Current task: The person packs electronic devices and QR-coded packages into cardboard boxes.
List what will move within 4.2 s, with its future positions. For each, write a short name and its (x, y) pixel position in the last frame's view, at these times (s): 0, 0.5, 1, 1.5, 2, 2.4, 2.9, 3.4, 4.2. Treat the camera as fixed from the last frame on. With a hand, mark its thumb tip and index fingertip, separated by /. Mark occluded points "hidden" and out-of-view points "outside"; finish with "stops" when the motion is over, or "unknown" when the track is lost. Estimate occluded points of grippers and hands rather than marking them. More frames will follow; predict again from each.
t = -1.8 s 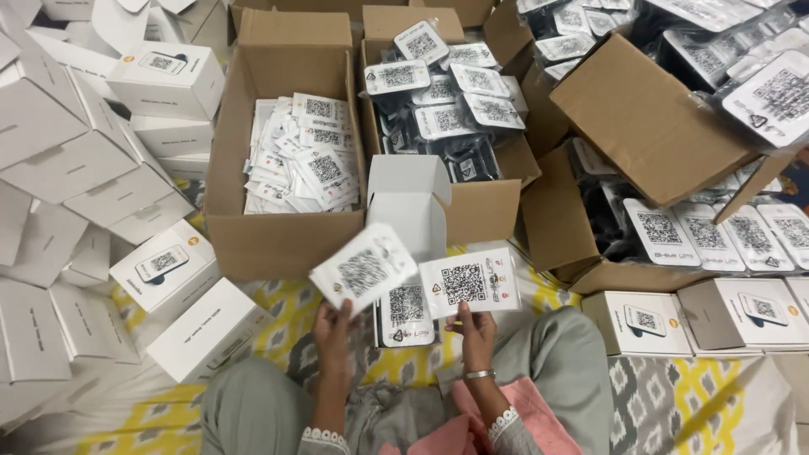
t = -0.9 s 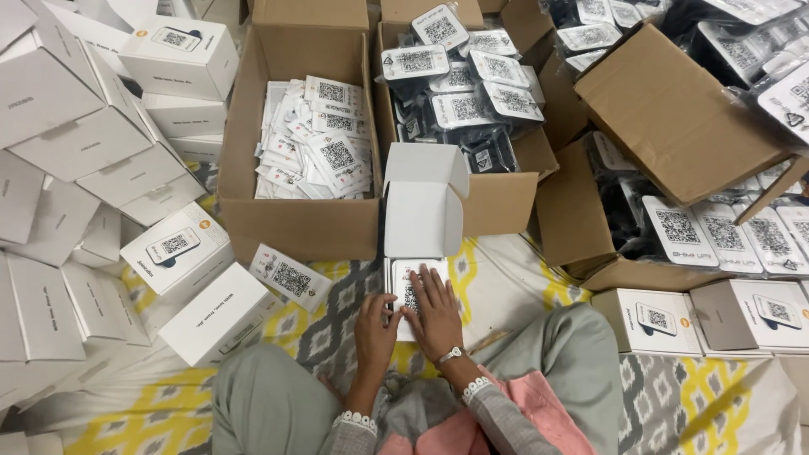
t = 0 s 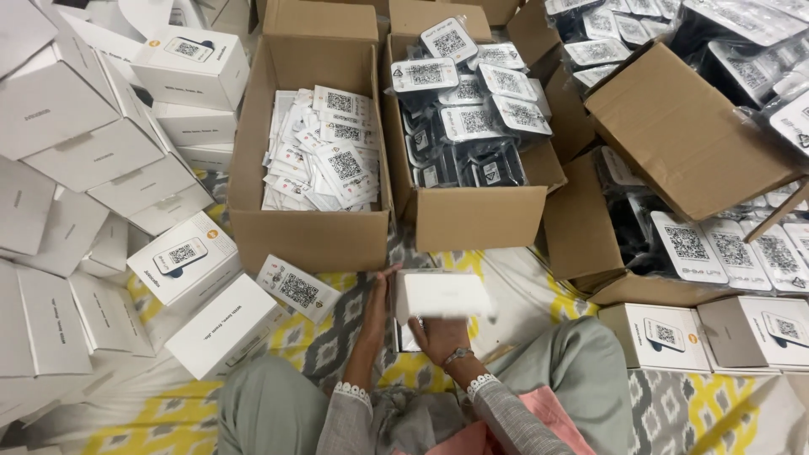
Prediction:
right hand: (409, 320)/(415, 296) (412, 320)/(416, 293) (412, 319)/(417, 292) (467, 337)/(486, 326) (460, 331)/(467, 315) (438, 338)/(465, 313) (438, 338)/(462, 312) (439, 339)/(461, 314) (450, 350)/(463, 323)

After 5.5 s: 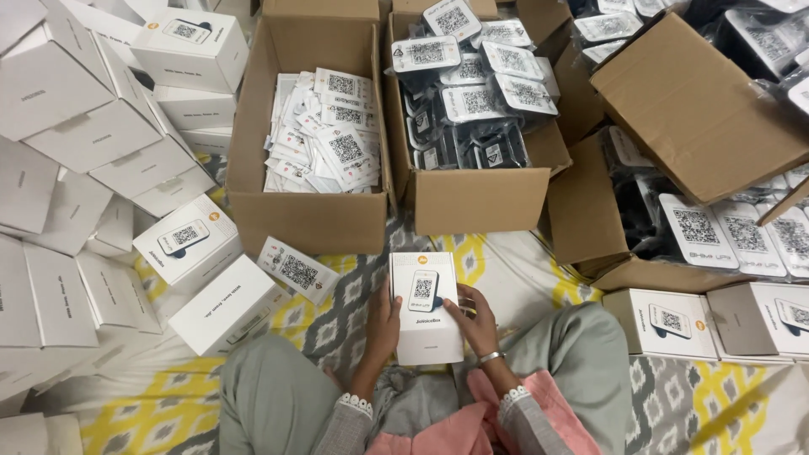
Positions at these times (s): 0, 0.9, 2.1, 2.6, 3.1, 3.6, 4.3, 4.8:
white product box with hinged lid: (425, 306) (424, 304) (425, 318) (428, 300) (423, 276) (423, 275) (422, 262) (418, 258)
left hand: (399, 299)/(386, 277) (395, 302)/(386, 278) (390, 308)/(380, 301) (381, 261)/(396, 246) (398, 283)/(414, 261) (413, 282)/(407, 250) (402, 229)/(382, 249) (398, 223)/(387, 239)
right hand: (447, 302)/(455, 287) (461, 312)/(453, 289) (460, 308)/(435, 307) (469, 258)/(453, 244) (445, 269)/(434, 249) (449, 300)/(461, 275) (410, 286)/(413, 253) (410, 284)/(410, 250)

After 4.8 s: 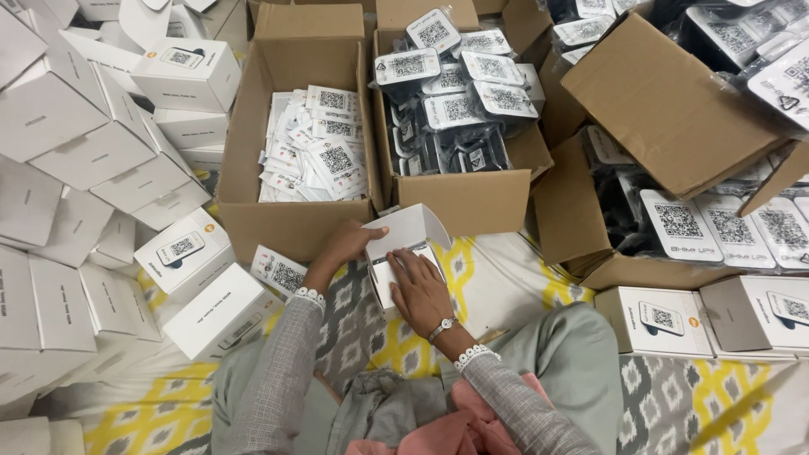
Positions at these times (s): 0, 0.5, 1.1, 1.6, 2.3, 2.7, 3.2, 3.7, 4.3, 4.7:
white product box with hinged lid: (403, 262) (407, 268) (407, 273) (412, 279) stops
left hand: (385, 229)/(376, 244) (393, 242)/(382, 254) (389, 249)/(383, 255) (391, 282)/(390, 255) (389, 257)/(387, 260) (387, 254)/(384, 259) (388, 255)/(387, 258) (385, 258)/(385, 257) (407, 299)/(391, 260) (413, 317)/(390, 263)
right hand: (392, 286)/(392, 254) (390, 281)/(394, 257) (394, 296)/(393, 264) (428, 299)/(445, 274) (444, 289)/(449, 267) (444, 289)/(449, 266) (443, 290)/(448, 267) (442, 292)/(444, 269) (442, 304)/(447, 282) (454, 275)/(449, 256)

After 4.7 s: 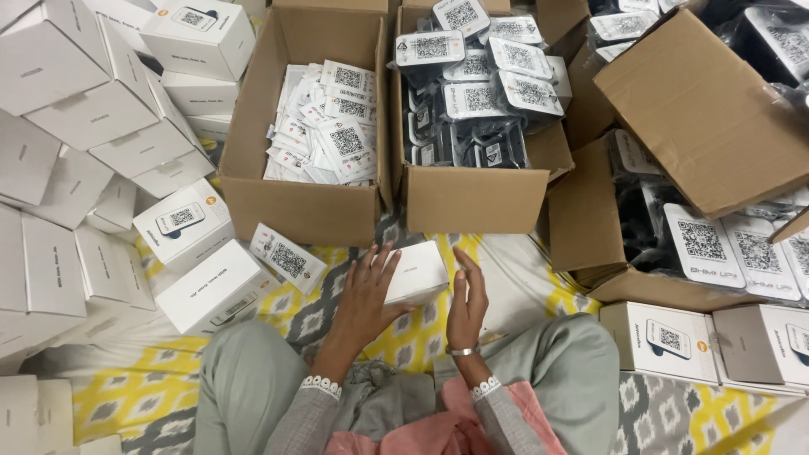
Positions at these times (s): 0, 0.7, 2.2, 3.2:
white product box with hinged lid: (413, 273) (396, 281) (410, 311) (721, 332)
left hand: (415, 309)/(396, 252) (414, 308)/(384, 250) (387, 329)/(397, 284) (646, 339)/(690, 314)
right hand: (461, 270)/(458, 250) (393, 254)/(402, 234) (421, 333)/(403, 295) (643, 334)/(681, 316)

